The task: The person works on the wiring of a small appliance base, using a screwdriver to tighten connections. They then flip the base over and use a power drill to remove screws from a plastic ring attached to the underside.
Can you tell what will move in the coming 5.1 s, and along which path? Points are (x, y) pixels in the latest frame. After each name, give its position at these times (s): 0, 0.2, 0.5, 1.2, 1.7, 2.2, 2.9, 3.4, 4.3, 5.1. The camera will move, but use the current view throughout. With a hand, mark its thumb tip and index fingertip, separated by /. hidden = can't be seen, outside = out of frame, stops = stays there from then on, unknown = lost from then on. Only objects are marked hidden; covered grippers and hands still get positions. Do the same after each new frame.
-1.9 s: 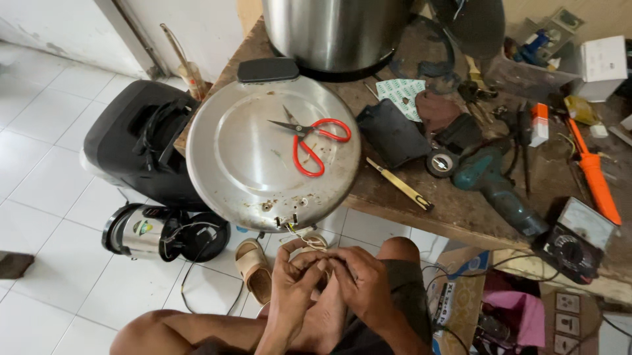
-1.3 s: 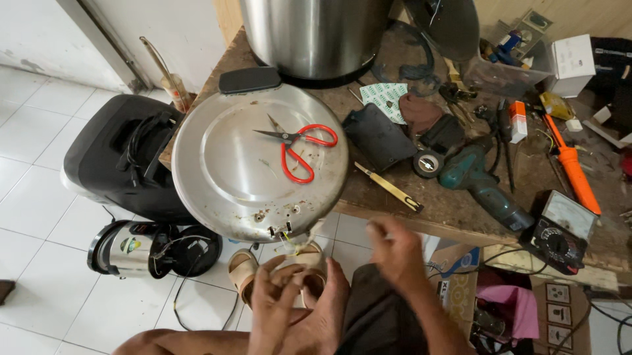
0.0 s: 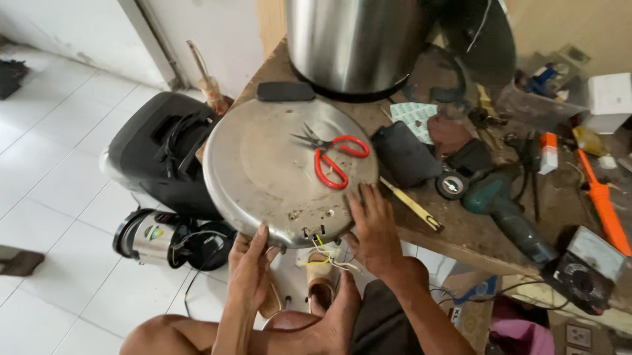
left hand: (263, 228)/(260, 224) (261, 226)/(259, 224) (261, 229)/(257, 224) (263, 240)/(261, 238) (254, 237)/(258, 230) (285, 285)/(279, 282) (301, 299)/(296, 294) (281, 279)/(278, 276) (233, 203)/(231, 208) (251, 209)/(215, 187)
right hand: (349, 234)/(348, 193) (353, 236)/(351, 192) (354, 240)/(352, 195) (348, 246)/(347, 206) (315, 293)/(343, 265) (334, 299)/(341, 272) (335, 303)/(338, 274) (346, 289)/(344, 271) (349, 194)/(357, 189) (321, 183)/(324, 159)

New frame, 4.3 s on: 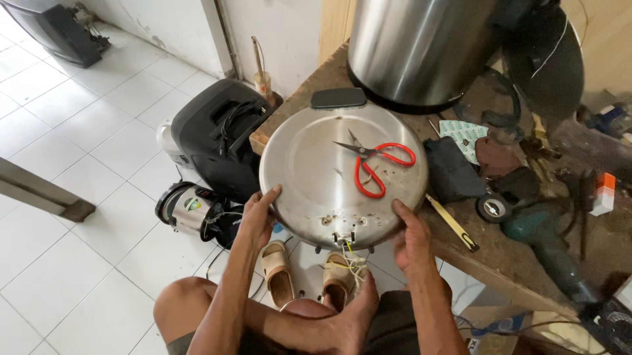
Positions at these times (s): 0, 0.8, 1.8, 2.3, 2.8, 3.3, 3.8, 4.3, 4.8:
round steel cooker lid with black rim: (344, 173) (343, 174) (342, 171) (342, 171) (342, 176) (308, 149) (355, 179) (359, 179) (358, 184)
red-handled scissors: (372, 159) (375, 162) (494, 189) stops
small wire offcuts: hidden hidden (377, 182) (433, 195) (511, 195) stops
left hand: (280, 186)/(275, 192) (297, 194)/(269, 167) (369, 192)/(367, 187) (439, 196)/(436, 171) (285, 181)/(280, 190) (293, 169)/(244, 143) (413, 225)/(417, 214) (380, 245)/(377, 216) (307, 212)/(287, 192)
right hand: (392, 196)/(399, 193) (366, 182)/(373, 159) (384, 182)/(393, 182) (447, 192)/(445, 183) (397, 225)/(417, 220) (366, 208)/(359, 209) (455, 195)/(426, 218) (430, 194)/(437, 199) (436, 199)/(449, 199)

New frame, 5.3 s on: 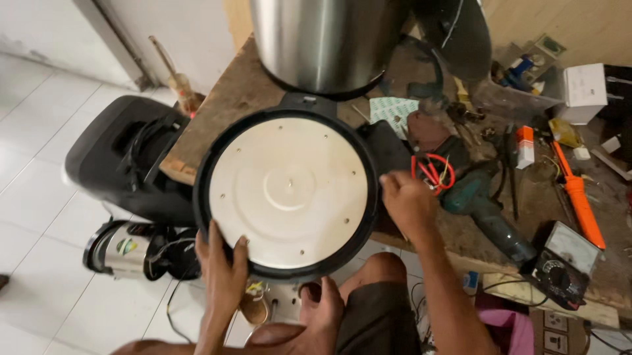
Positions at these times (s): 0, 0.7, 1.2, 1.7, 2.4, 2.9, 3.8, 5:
round steel cooker lid with black rim: (286, 191) (289, 199) (296, 174) (282, 195) (289, 190) stops
grey flexible gasket ring: (415, 69) (413, 70) hidden hidden (321, 221) (317, 229) (370, 285) (341, 149)
teal cordless drill: (479, 205) (479, 205) (479, 205) (479, 205) (479, 205) hidden hidden (488, 187)
left hand: (242, 243)/(212, 223) (241, 256)/(213, 238) (269, 223)/(238, 192) (266, 192)/(255, 168) (255, 253)/(231, 226) (248, 259)/(239, 272) (256, 293)/(270, 295) (339, 235)/(338, 217)
right hand: (385, 177)/(390, 175) (427, 100)/(429, 100) unknown

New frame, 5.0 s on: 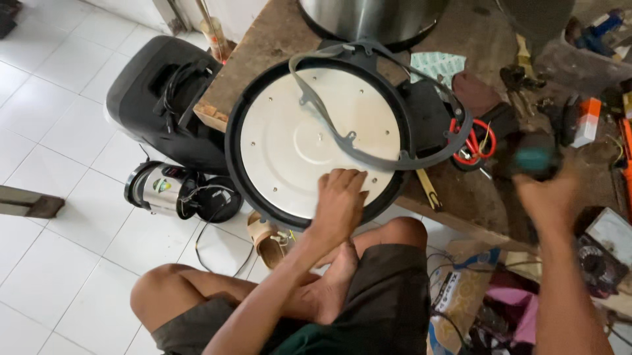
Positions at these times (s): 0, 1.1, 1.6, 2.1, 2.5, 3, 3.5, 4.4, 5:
teal cordless drill: (535, 163) (489, 193) (488, 152) (487, 138) (483, 137) (456, 83) (449, 71) (485, 53) (455, 49)
small metal screw: (387, 132) (387, 132) (387, 132) hidden hidden hidden hidden (386, 122) (338, 144)
left hand: (365, 193)/(366, 175) (378, 178)/(371, 180) (364, 166)/(365, 171) (384, 138)/(384, 133) (389, 136)/(390, 131) (392, 141)/(390, 131) (393, 138)/(390, 132) (387, 137)/(389, 123) (338, 143)/(342, 151)
right hand: (520, 177)/(552, 146) (460, 205)/(464, 181) (463, 166)/(485, 135) (461, 155)/(470, 140) (460, 154)/(469, 140) (444, 122)/(432, 98) (439, 111)/(414, 88) (463, 97)/(443, 69) (436, 86)/(450, 57)

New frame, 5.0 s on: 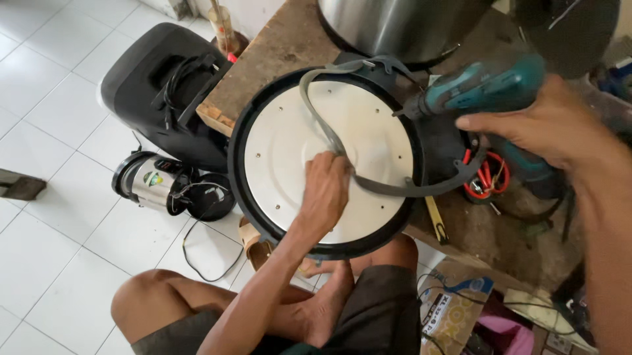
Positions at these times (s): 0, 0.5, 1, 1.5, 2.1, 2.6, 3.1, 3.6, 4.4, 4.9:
teal cordless drill: (486, 91) (456, 82) (457, 82) (449, 82) (443, 78) (442, 47) (446, 55) (443, 65) (385, 49) (364, 32)
small metal screw: (348, 170) hidden hidden hidden hidden hidden hidden hidden (318, 167) (318, 167)
small metal screw: (377, 110) (377, 110) hidden hidden hidden hidden hidden (323, 183) (316, 189) (316, 189)
left hand: (347, 165)/(349, 174) (326, 160)/(323, 148) (360, 126)/(385, 105) (362, 122)/(385, 106) (364, 124)/(387, 107) (365, 121)/(381, 99) (376, 113)/(380, 105) (325, 174)/(328, 158) (319, 108)/(328, 71) (318, 110)/(324, 70)
right hand: (459, 124)/(475, 93) (434, 111)/(444, 97) (433, 111)/(445, 85) (427, 110)/(429, 83) (429, 114)/(428, 84) (423, 90)/(403, 69) (431, 96)/(429, 66) (422, 105)/(426, 62) (367, 84)/(366, 66) (360, 72)/(358, 61)

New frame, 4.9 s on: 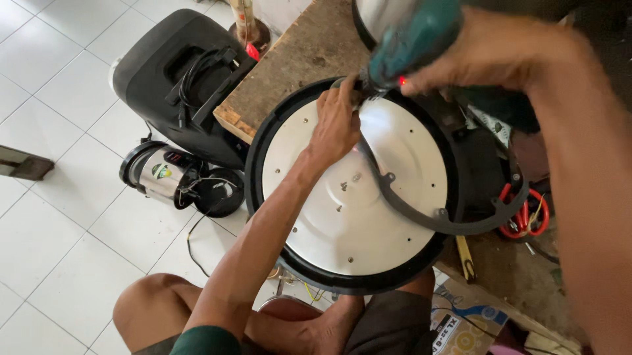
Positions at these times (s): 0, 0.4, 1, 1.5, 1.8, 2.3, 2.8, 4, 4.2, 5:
teal cordless drill: (420, 44) (420, 33) (478, 49) (412, 96) (359, 88) (346, 80) (344, 79) (328, 66) (328, 62) (339, 58)
small metal screw: hidden hidden (357, 77) (353, 178) stops
left hand: (347, 118)/(359, 75) (354, 110)/(361, 75) (360, 92)/(361, 69) (315, 156)/(314, 126) (299, 131)/(303, 93) (302, 128)/(298, 96) (301, 128)/(299, 95) (306, 124)/(301, 96) (306, 123)/(301, 96) (312, 115)/(308, 90)
right hand: (409, 90)/(407, 76) (407, 80)/(410, 48) (446, 100)/(445, 66) (385, 141)/(389, 113) (339, 131)/(339, 112) (327, 124)/(335, 105) (328, 124)/(328, 101) (320, 123)/(314, 101) (323, 117)/(314, 100) (331, 111)/(329, 94)

